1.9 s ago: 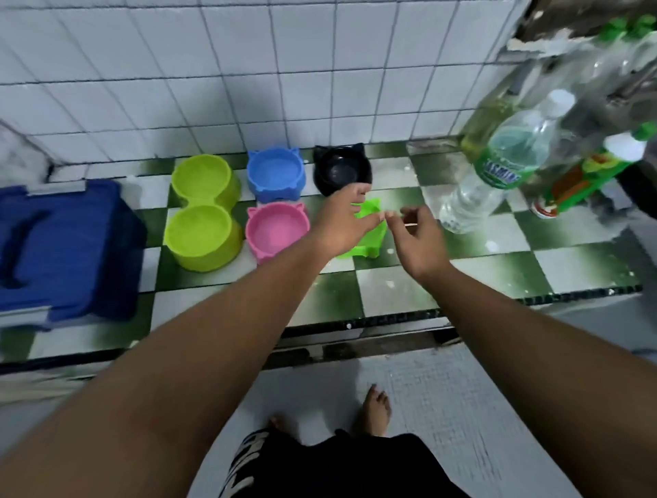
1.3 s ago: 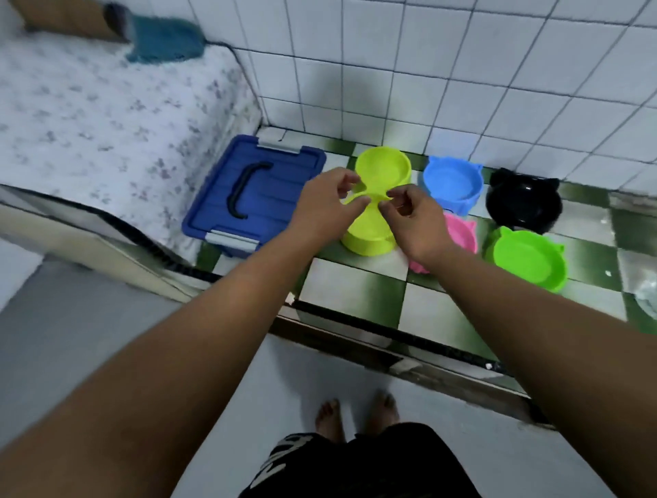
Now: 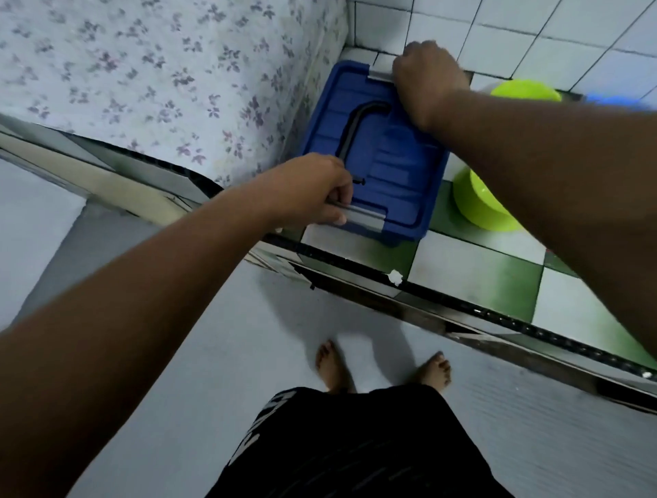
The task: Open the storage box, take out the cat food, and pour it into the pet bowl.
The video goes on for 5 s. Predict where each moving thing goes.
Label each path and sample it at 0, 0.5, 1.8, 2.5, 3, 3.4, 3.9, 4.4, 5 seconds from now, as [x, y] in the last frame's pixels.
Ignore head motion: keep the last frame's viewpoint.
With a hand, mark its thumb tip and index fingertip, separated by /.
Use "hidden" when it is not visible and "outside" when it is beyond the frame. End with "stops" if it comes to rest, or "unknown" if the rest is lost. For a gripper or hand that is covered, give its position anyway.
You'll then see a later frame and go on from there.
blue storage box lid with black handle: [375, 152] [371, 154] [367, 77] [215, 54] [210, 43] [175, 43] stops
blue cat food bag with white seam: hidden hidden [353, 179] [353, 179] [353, 179] [353, 179] [366, 166] stops
left hand: [347, 218]/[347, 203] [341, 227]/[338, 213] [332, 63]/[293, 25] [161, 37]/[127, 15] [157, 20]/[117, 2] [338, 106]/[334, 105] [342, 167]/[336, 168] [345, 173]/[340, 162] [337, 140]/[341, 113]
right hand: [424, 73]/[420, 63] [422, 75]/[413, 57] [421, 25]/outside [207, 21]/[250, 2] outside [402, 119]/[405, 115] [412, 140]/[413, 128] [412, 141]/[412, 137] [426, 153]/[408, 150]

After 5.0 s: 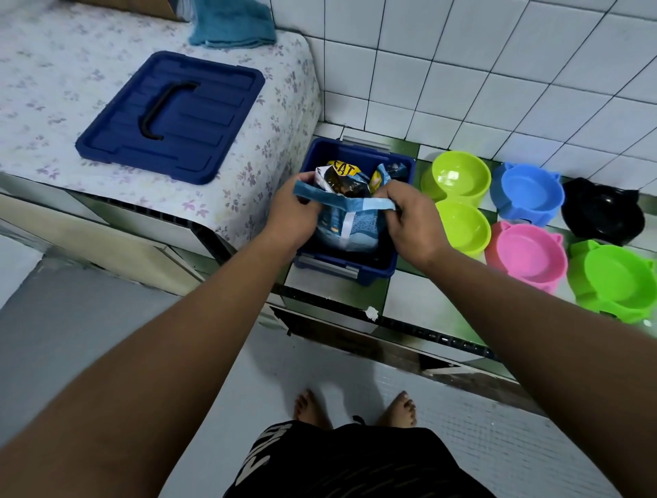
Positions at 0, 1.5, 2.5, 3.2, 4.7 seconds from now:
blue cat food bag with white seam: [348, 218] [614, 114] outside [655, 168] [634, 163]
left hand: [318, 196]/[321, 176] [542, 180]/[522, 144] outside/[644, 195] [650, 203]/[637, 207] [635, 186]/[615, 198]
right hand: [390, 206]/[377, 205] outside outside [642, 119]/[645, 110] [635, 110]/[628, 101]

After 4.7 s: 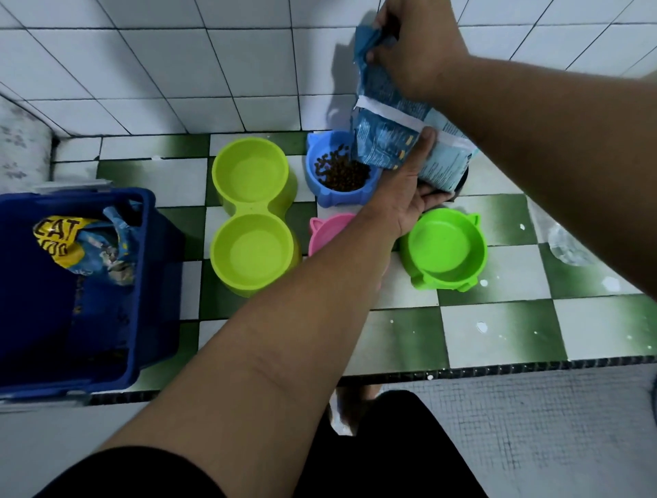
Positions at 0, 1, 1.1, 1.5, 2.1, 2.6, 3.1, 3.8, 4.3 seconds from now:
blue cat food bag with white seam: [406, 123] [441, 112] [451, 105] [523, 119] [523, 138] [522, 135] [520, 130] [548, 134] [556, 126]
left hand: [429, 142]/[424, 153] [449, 139]/[411, 141] [467, 128]/[417, 133] [568, 136]/[504, 155] [603, 152]/[528, 166] [582, 148]/[536, 164] [579, 144]/[533, 158] [598, 155]/[531, 161] [562, 162]/[516, 157]
right hand: [390, 47]/[383, 33] [456, 36]/[466, 28] [475, 19]/[481, 11] [535, 27]/[533, 20] [499, 72]/[498, 61] [498, 73]/[499, 60] [491, 65]/[490, 53] [549, 65]/[550, 58] [602, 37]/[588, 26]

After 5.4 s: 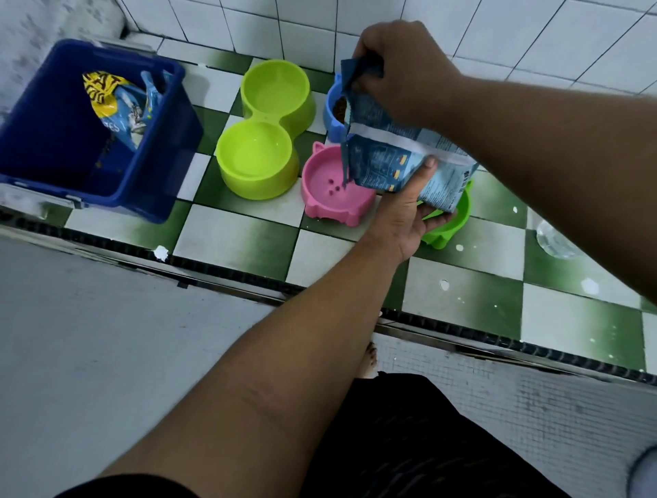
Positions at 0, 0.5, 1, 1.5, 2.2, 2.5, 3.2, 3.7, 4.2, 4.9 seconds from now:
blue cat food bag with white seam: [400, 149] [400, 151] [407, 152] [430, 145] [519, 157] [513, 178] [513, 181] [523, 184] [530, 174] [513, 177]
left hand: [438, 170]/[428, 175] [435, 173]/[432, 182] [439, 181]/[433, 184] [450, 180]/[428, 174] [535, 192]/[526, 193] [583, 196]/[531, 211] [547, 211]/[539, 223] [549, 215]/[532, 227] [531, 182]/[518, 209] [464, 143]/[460, 157]
right hand: [360, 77]/[360, 66] [356, 78]/[358, 65] [367, 78]/[370, 65] [420, 60]/[417, 52] [505, 72]/[508, 61] [481, 112]/[483, 105] [481, 115]/[487, 105] [497, 113]/[502, 104] [534, 92]/[538, 90] [599, 116]/[610, 113]

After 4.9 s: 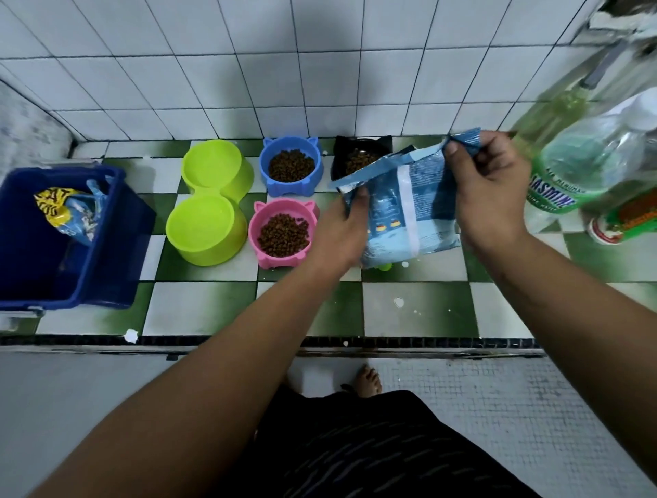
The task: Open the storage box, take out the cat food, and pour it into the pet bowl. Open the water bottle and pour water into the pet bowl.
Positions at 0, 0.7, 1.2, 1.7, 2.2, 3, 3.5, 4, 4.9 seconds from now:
blue cat food bag with white seam: [408, 203] [46, 152] [39, 236] [68, 242] [84, 232] hidden hidden hidden hidden
clear water bottle with green label: [570, 173] hidden hidden hidden hidden hidden [592, 181] [594, 175] [603, 173]
white bottle cap: [645, 107] hidden hidden hidden hidden hidden outside [655, 105] outside
left hand: [362, 185]/[367, 194] outside outside [40, 231]/[9, 196] [73, 218]/[57, 191] [490, 179]/[486, 155] [594, 210]/[568, 154] stops
right hand: [450, 146]/[456, 143] [48, 84]/[63, 73] [37, 188]/[41, 182] [45, 226]/[52, 215] [66, 244]/[73, 225] [495, 189]/[503, 164] [628, 95]/outside [644, 110]/[649, 92] outside

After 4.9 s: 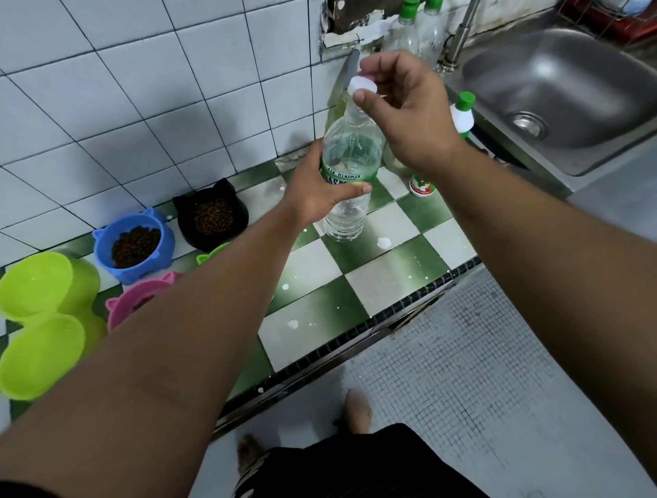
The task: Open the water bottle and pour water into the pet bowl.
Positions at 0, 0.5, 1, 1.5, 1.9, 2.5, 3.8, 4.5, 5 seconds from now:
clear water bottle with green label: [352, 164] [351, 170] [352, 167] [289, 153] [159, 201] [106, 233] [112, 241] [111, 243] [81, 235]
white bottle cap: [361, 87] [374, 252] hidden hidden hidden hidden hidden hidden hidden
left hand: [373, 189]/[342, 148] [369, 193]/[338, 154] [380, 189]/[339, 150] [317, 161]/[274, 152] [163, 196]/[137, 205] [67, 226]/[80, 247] [78, 242]/[96, 258] [71, 244]/[87, 262] [37, 231]/[35, 250]
right hand: [357, 97]/[366, 76] [373, 261]/[374, 259] [349, 252]/[373, 220] [284, 233]/[319, 186] [212, 257]/[218, 202] [179, 255]/[164, 203] [188, 246]/[149, 202] [189, 250]/[150, 205] [166, 257]/[141, 203]

